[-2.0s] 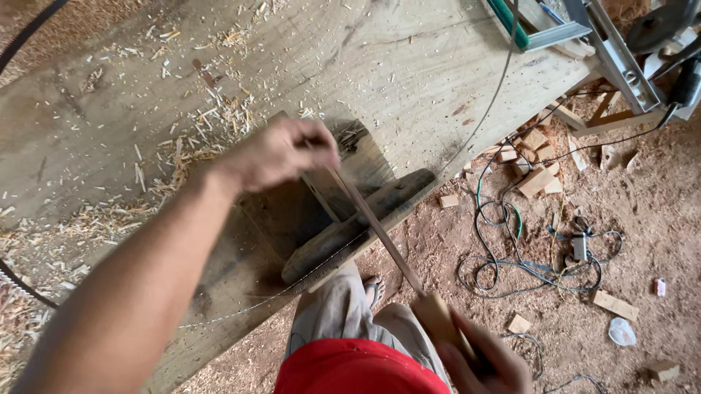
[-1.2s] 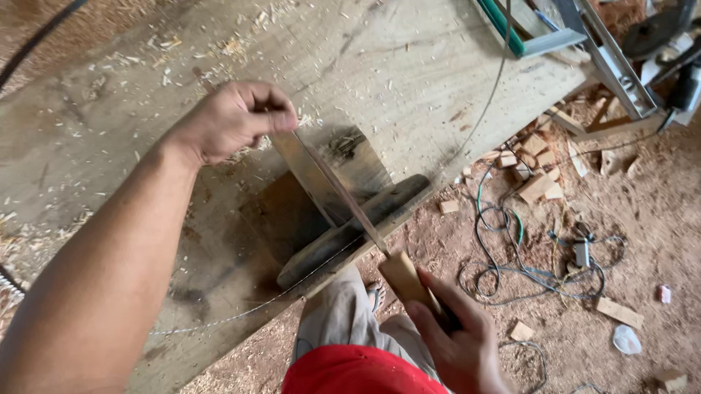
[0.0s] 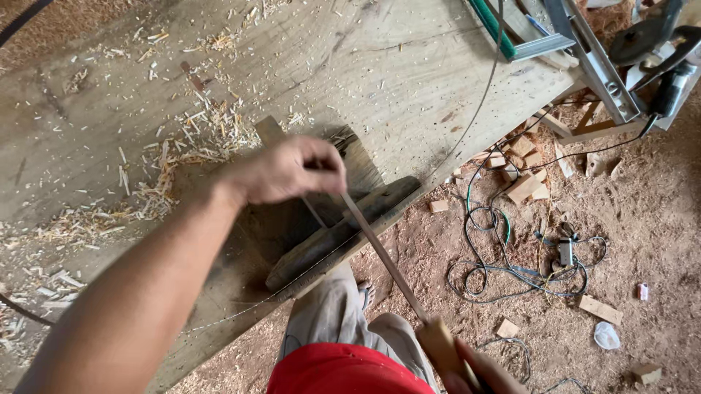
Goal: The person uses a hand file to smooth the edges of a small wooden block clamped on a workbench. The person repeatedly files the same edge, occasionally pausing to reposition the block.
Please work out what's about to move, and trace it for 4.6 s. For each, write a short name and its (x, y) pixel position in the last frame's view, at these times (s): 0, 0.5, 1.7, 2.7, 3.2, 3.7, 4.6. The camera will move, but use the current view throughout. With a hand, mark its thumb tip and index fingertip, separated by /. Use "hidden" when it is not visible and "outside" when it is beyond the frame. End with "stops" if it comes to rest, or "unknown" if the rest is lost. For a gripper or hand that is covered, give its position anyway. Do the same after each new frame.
hand file with wooden handle: (403, 285) (432, 304) (389, 231) (425, 303) (428, 276) (378, 202) (426, 263)
left hand: (340, 188)/(337, 191) (364, 207)/(361, 208) (322, 122)/(318, 127) (366, 204)/(360, 203) (361, 178)/(358, 177) (311, 103)/(310, 108) (357, 152)/(354, 155)
right hand: (450, 357)/(459, 327) (467, 374)/(477, 342) (443, 331)/(454, 295) (454, 355)/(466, 324) (472, 355)/(485, 323) (431, 299)/(439, 264) (478, 357)/(487, 323)

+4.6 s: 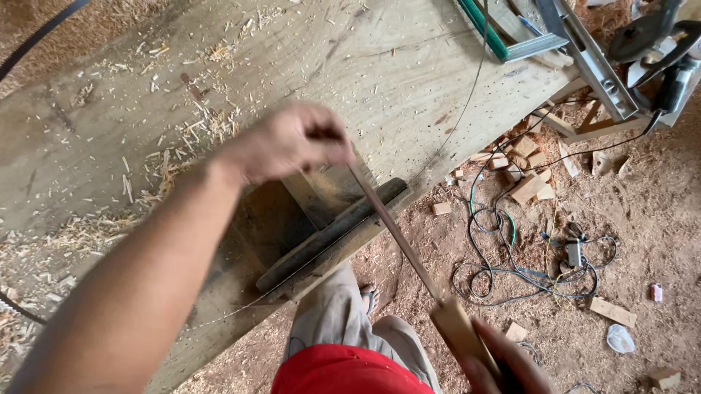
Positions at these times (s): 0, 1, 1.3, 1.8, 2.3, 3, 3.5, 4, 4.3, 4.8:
hand file with wooden handle: (416, 263) (412, 276) (379, 210) (408, 260) (429, 270) (399, 222) (394, 226) (432, 283) (390, 221) (436, 284)
left hand: (343, 156)/(341, 159) (350, 183)/(345, 182) (315, 115)/(314, 118) (344, 166)/(342, 168) (364, 168)/(359, 169) (330, 116)/(327, 119) (332, 132)/(329, 136) (374, 197)/(368, 191) (323, 128)/(322, 131) (376, 189)/(372, 188)
right hand: (472, 357)/(481, 323) (461, 363)/(470, 337) (430, 305)/(439, 273) (464, 345)/(474, 316) (480, 356)/(490, 326) (456, 323)/(465, 288) (447, 307)/(453, 279) (480, 356)/(487, 324) (440, 308)/(450, 277) (486, 365)/(496, 333)

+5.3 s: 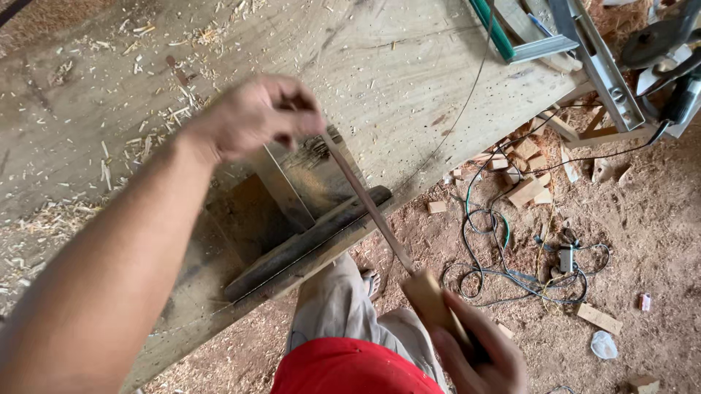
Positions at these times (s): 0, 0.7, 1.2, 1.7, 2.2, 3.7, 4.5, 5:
hand file with wooden handle: (388, 234) (380, 228) (376, 222) (415, 292) (417, 261) (437, 284) (432, 289) (418, 239)
left hand: (317, 125)/(315, 125) (312, 114)/(310, 120) (314, 121)/(313, 126) (360, 194)/(356, 191) (352, 154)/(348, 157) (371, 185)/(365, 184) (375, 196)/(369, 193) (349, 135)/(346, 135)
right hand: (442, 341)/(455, 304) (432, 331)/(443, 295) (424, 325)/(435, 293) (456, 355)/(466, 324) (458, 348)/(469, 315) (463, 337)/(476, 304) (462, 343)/(474, 313) (473, 330)/(483, 296)

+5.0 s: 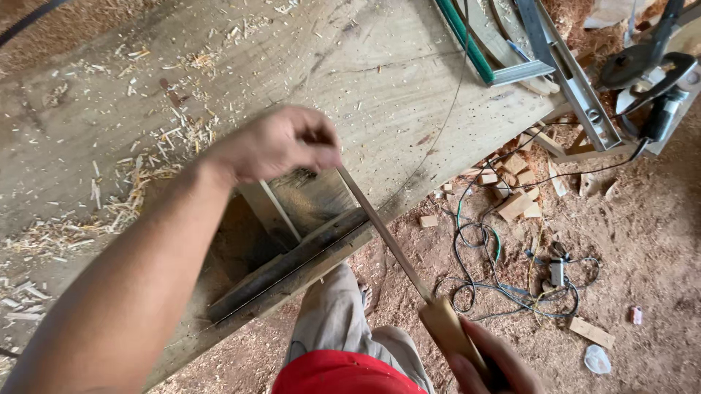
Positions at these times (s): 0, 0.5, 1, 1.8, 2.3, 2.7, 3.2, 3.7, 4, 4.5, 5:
hand file with wooden handle: (401, 260) (359, 212) (415, 302) (425, 303) (425, 278) (389, 249) (532, 165) (440, 112) (430, 110) stops
band saw blade loop: (294, 273) (294, 273) (294, 273) (294, 273) (294, 273) (294, 273) (294, 273) (294, 273) (294, 273) (294, 273) (307, 269)
left hand: (333, 163)/(331, 162) (301, 119)/(300, 119) (354, 211)/(347, 210) (362, 207)/(356, 206) (359, 176)/(353, 176) (329, 151)/(326, 155) (258, 54)/(260, 44) (94, 284)/(84, 279) (146, 364)/(140, 361) (182, 368)/(147, 334) (188, 349)/(179, 339)
right hand: (457, 351)/(467, 316) (417, 309)/(426, 277) (447, 362)/(458, 330) (460, 372)/(469, 341) (470, 362)/(484, 326) (435, 338)/(448, 306) (516, 235)/(536, 217) (448, 157)/(462, 137) (442, 152)/(456, 131) (487, 87)/(493, 33) (498, 99)/(499, 86)

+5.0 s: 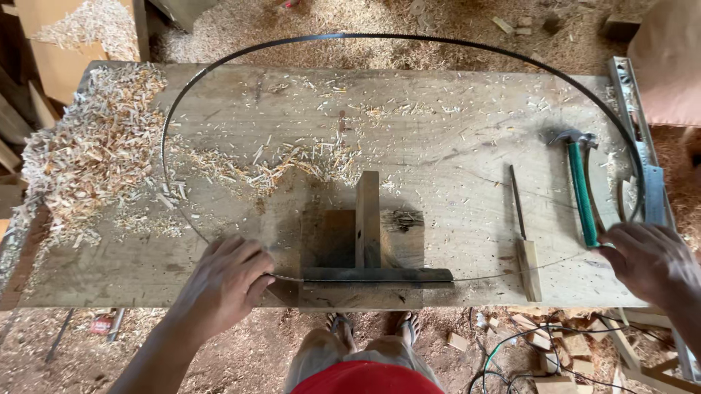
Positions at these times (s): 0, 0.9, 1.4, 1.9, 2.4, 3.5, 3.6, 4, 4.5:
hand file with wooden handle: (522, 232) (522, 232) (522, 232) (522, 232) (522, 232) (530, 342) (522, 358) (326, 333) (314, 378)
band saw blade loop: (377, 281) (321, 283) (320, 282) (320, 281) (373, 279) stops
left hand: (268, 280)/(269, 268) (122, 285)/(114, 279) (134, 280)/(127, 273) (132, 274)/(127, 261) (147, 253)/(132, 230) (215, 155)/(209, 142) (255, 163)/(255, 153) (332, 231)/(335, 233) (326, 264)/(330, 262)
right hand: (594, 251)/(600, 242) (486, 284)/(497, 288) (503, 283)/(510, 287) (491, 278)/(501, 277) (533, 296)/(565, 272) (505, 378)/(508, 386) outside outside outside

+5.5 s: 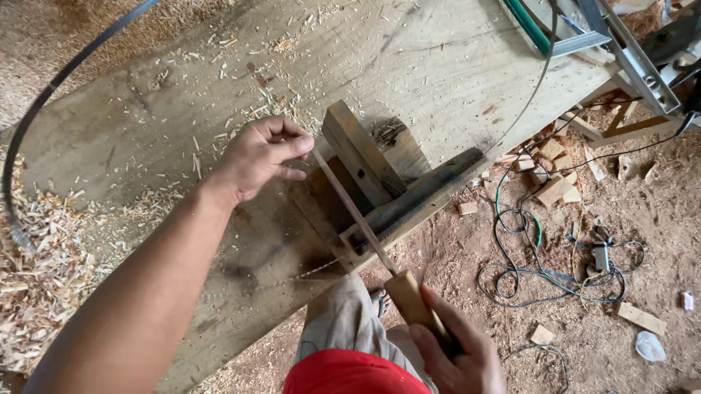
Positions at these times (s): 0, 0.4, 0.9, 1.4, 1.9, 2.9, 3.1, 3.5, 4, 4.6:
hand file with wooden handle: (375, 243) (419, 315) (430, 313) (391, 250) (375, 245) (432, 318) (406, 285) (439, 309) (406, 257) (399, 242)
left hand: (314, 144)/(314, 147) (355, 218)/(352, 217) (365, 212)/(362, 209) (322, 143)/(324, 144) (320, 149)/(320, 152) (365, 221)/(363, 220) (346, 181)/(345, 183) (373, 203)/(369, 204) (340, 146)/(343, 149) (340, 141)/(341, 142)
right hand: (428, 339)/(439, 300) (433, 364)/(443, 328) (444, 366)/(456, 328) (435, 335)/(445, 298) (421, 339)/(433, 301) (450, 372)/(460, 336) (433, 348)/(445, 313) (456, 364)/(468, 327) (448, 337)/(461, 302) (443, 337)/(457, 304)

